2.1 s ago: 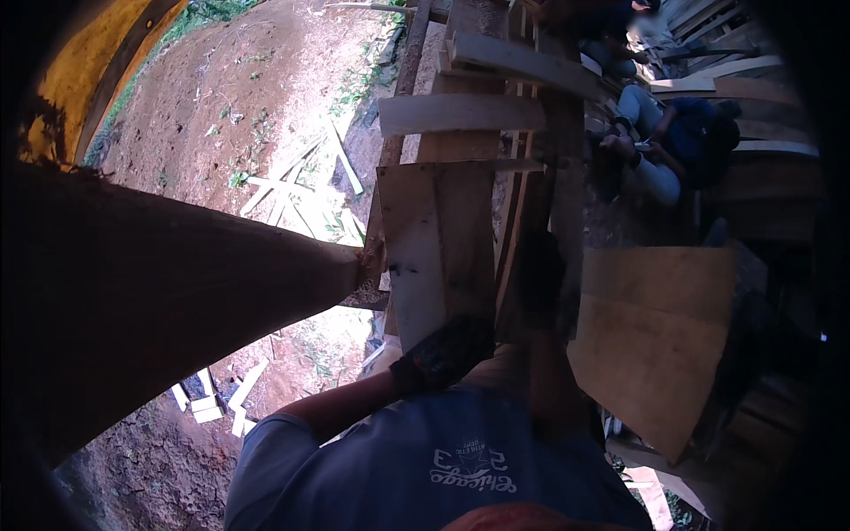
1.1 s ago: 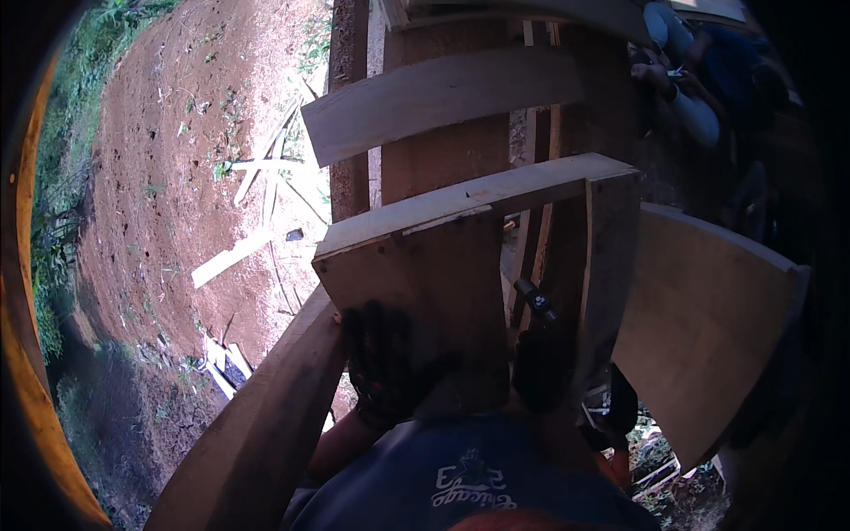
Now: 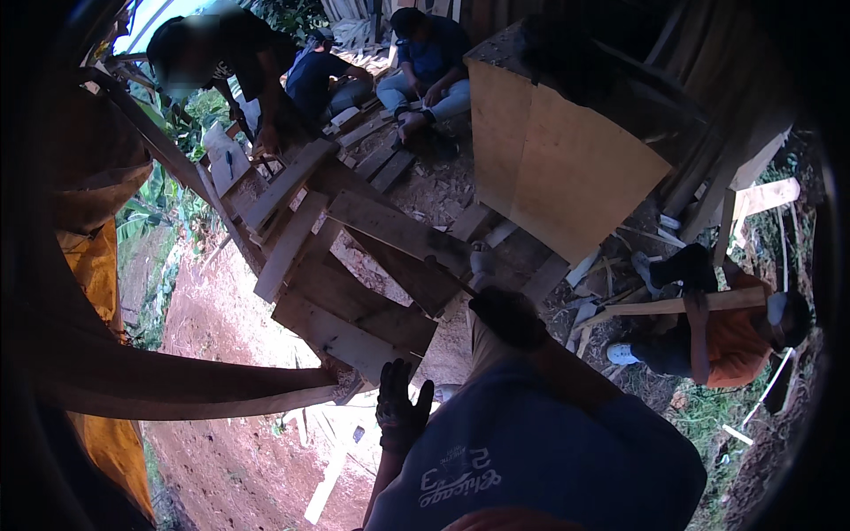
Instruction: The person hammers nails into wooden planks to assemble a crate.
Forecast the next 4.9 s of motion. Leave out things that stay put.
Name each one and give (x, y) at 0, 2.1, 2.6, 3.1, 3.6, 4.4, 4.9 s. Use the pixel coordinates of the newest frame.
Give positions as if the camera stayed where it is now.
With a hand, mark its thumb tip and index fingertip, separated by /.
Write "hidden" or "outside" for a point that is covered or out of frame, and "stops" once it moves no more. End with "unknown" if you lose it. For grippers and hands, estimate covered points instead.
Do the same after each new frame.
ball-peen hammer with wooden handle: (453, 279) hidden hidden hidden hidden (490, 134) (401, 285)
left hand: (429, 384)/(407, 365) (438, 427)/(425, 423) (391, 402)/(378, 399) (384, 322)/(378, 313) (401, 320)/(399, 313) (338, 341)/(331, 340) (300, 313)/(292, 312)
right hand: (487, 304)/(482, 294) (551, 52)/(552, 49) (491, 89)/(478, 84) (385, 310)/(380, 303) (589, 106)/(595, 96) (507, 174)/(503, 181) (418, 315)/(421, 311)

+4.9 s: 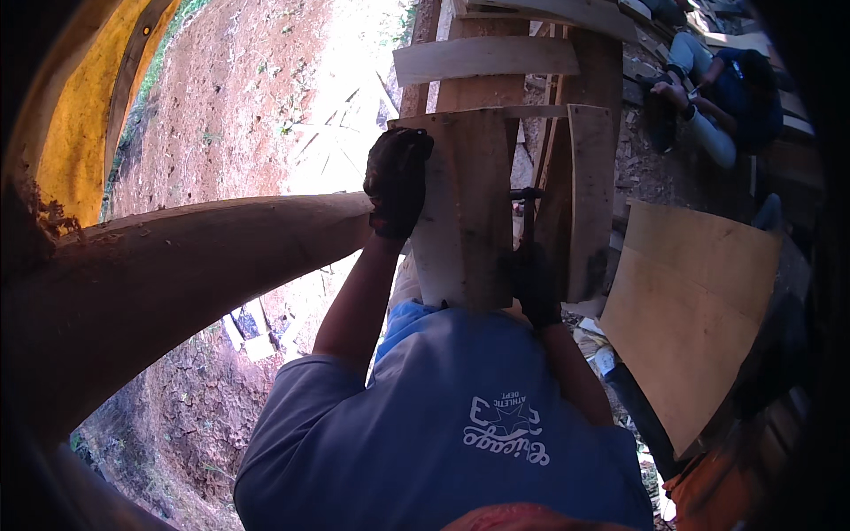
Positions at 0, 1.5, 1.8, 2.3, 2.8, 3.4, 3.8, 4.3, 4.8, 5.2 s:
ball-peen hammer with wooden handle: (529, 222) (532, 219) (532, 217) (531, 217) (572, 215) (560, 149) (535, 115) (495, 73) (496, 73) (487, 77)
left hand: (429, 148)/(423, 139) (429, 96)/(424, 88) (430, 99)/(424, 91) (441, 107)/(440, 97) (513, 232)/(521, 221) (476, 212)/(500, 203) (468, 194)/(465, 167) (462, 164)/(397, 116) (460, 164)/(401, 115) (449, 146)/(411, 110)
right hand: (507, 260)/(512, 260) (506, 257)/(519, 257) (504, 257)/(519, 256) (503, 257)/(518, 258) (521, 252)/(535, 243) (506, 199)/(517, 193) (489, 169)/(504, 165) (477, 113)/(495, 109) (484, 108)/(495, 107) (478, 112)/(493, 112)

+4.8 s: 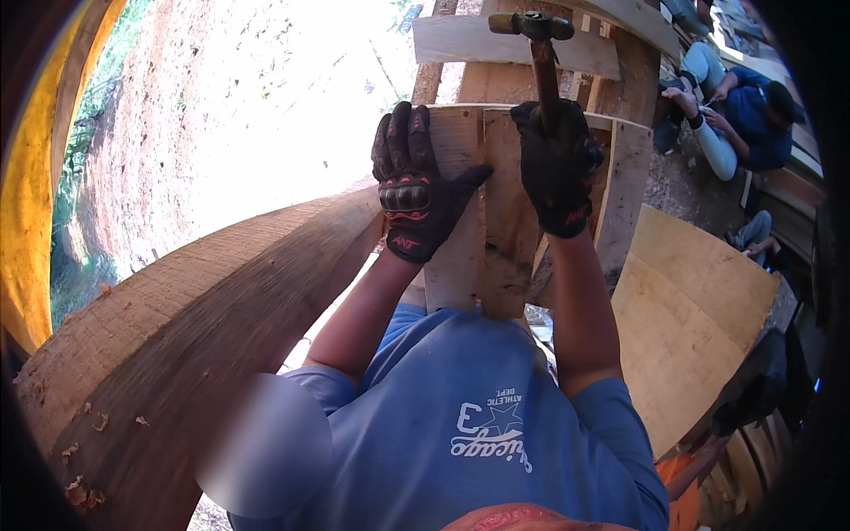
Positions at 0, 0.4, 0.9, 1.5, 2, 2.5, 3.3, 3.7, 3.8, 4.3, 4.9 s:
ball-peen hammer with wooden handle: (545, 72) (534, 74) (527, 71) (563, 79) (552, 159) (548, 162) (556, 163) (587, 173) (578, 173) (540, 157) (569, 178)
left hand: (485, 170)/(420, 107) (476, 149)/(434, 102) (506, 121)/(504, 105) (507, 120)/(507, 113) (504, 119)/(509, 111) (502, 120)/(506, 112) (504, 122)/(505, 113) (508, 130)/(491, 100) (508, 142)/(485, 99) (505, 143)/(471, 97) (505, 142)/(470, 97)
right hand: (524, 111)/(537, 112) (517, 115)/(535, 117) (516, 116)/(530, 115) (544, 142)/(553, 129) (553, 214)/(567, 185) (553, 213)/(562, 185) (555, 215)/(569, 186) (571, 219)/(586, 195) (568, 222)/(581, 199) (551, 212)/(558, 182) (555, 215)/(566, 187)

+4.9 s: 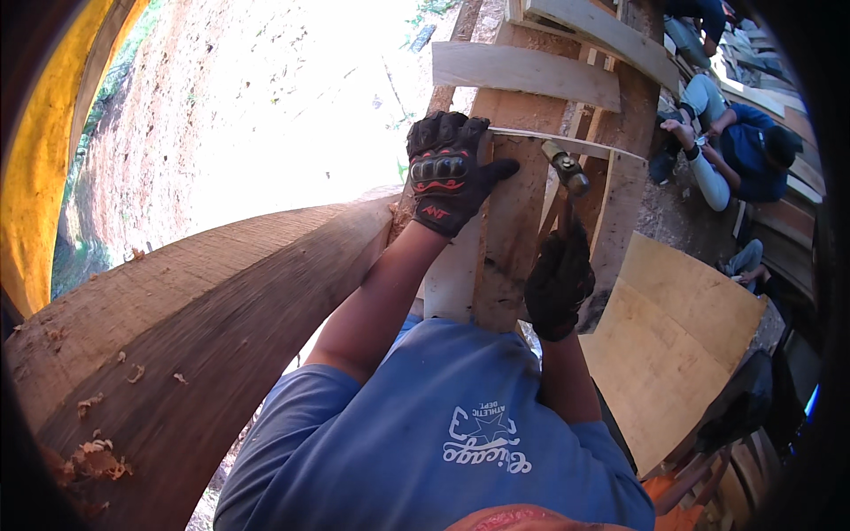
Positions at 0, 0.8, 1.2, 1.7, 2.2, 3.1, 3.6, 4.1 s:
ball-peen hammer with wooden handle: (567, 202) (541, 183) (564, 189) (545, 183) (577, 204) (584, 212) (548, 180) (556, 189)
left hand: (509, 166)/(480, 121) (521, 155)/(483, 128) (519, 153)/(482, 132) stops

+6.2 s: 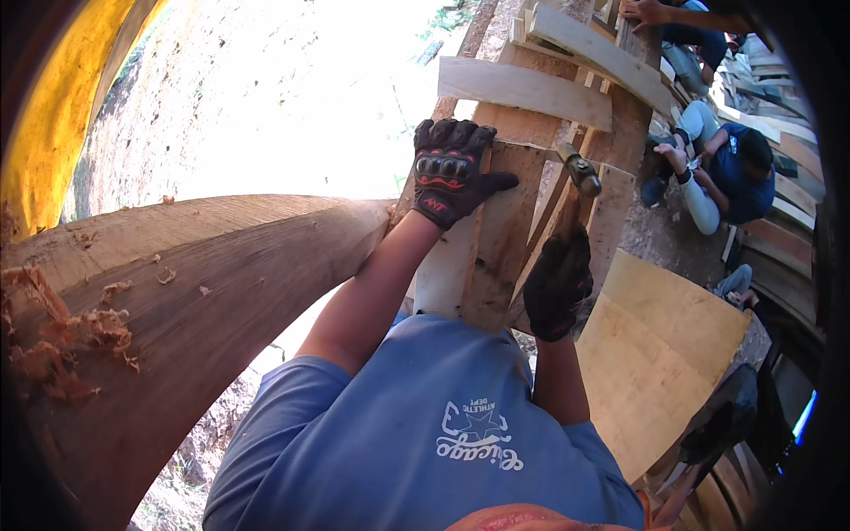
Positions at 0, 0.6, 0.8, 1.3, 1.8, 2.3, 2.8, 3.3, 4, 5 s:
ball-peen hammer with wooden handle: (572, 199) (554, 193) (530, 192) (569, 200) (518, 191) (575, 195) (547, 195) (570, 187) (577, 206) (576, 228)
right hand: (547, 233)/(562, 211) (540, 233)/(553, 215) (534, 235)/(549, 216) (537, 234)/(546, 224) (525, 231)/(530, 223) (542, 233)/(542, 228) (535, 229)/(538, 231) (536, 230)/(539, 229) (525, 232)/(529, 229) (521, 228)/(528, 230)

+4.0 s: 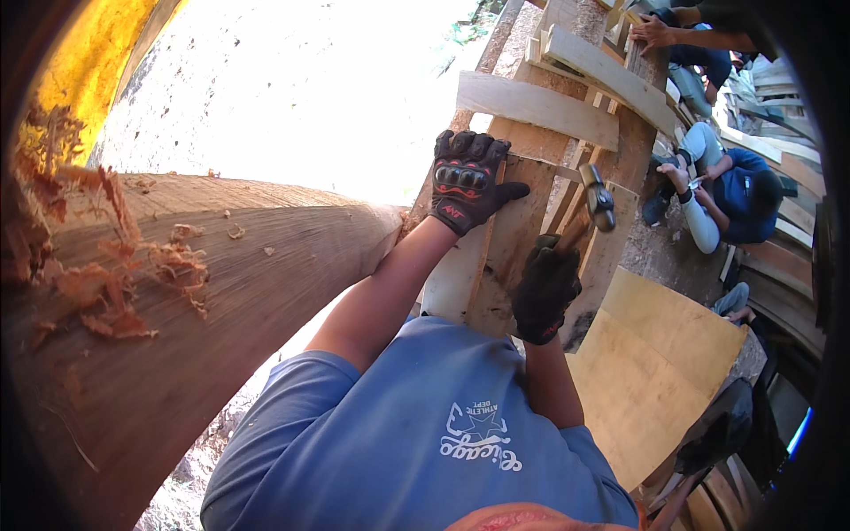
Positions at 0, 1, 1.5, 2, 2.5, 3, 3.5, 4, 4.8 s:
ball-peen hammer with wooden handle: (583, 222) (581, 243) (534, 202) (573, 224) (543, 202) (573, 218) (567, 195) (538, 200) (539, 203)
left hand: (523, 189)/(504, 146) (521, 189)/(503, 146) (518, 188)/(494, 140) (517, 194)/(492, 141) (519, 205)/(493, 142) (503, 220)/(492, 139) (501, 216)/(491, 139) (502, 218)/(494, 141) (506, 223)/(495, 138)
right hand: (534, 244)/(537, 242) (530, 241)/(535, 243) (532, 248)/(539, 233) (547, 252)/(559, 239) (542, 244)/(548, 240) stops

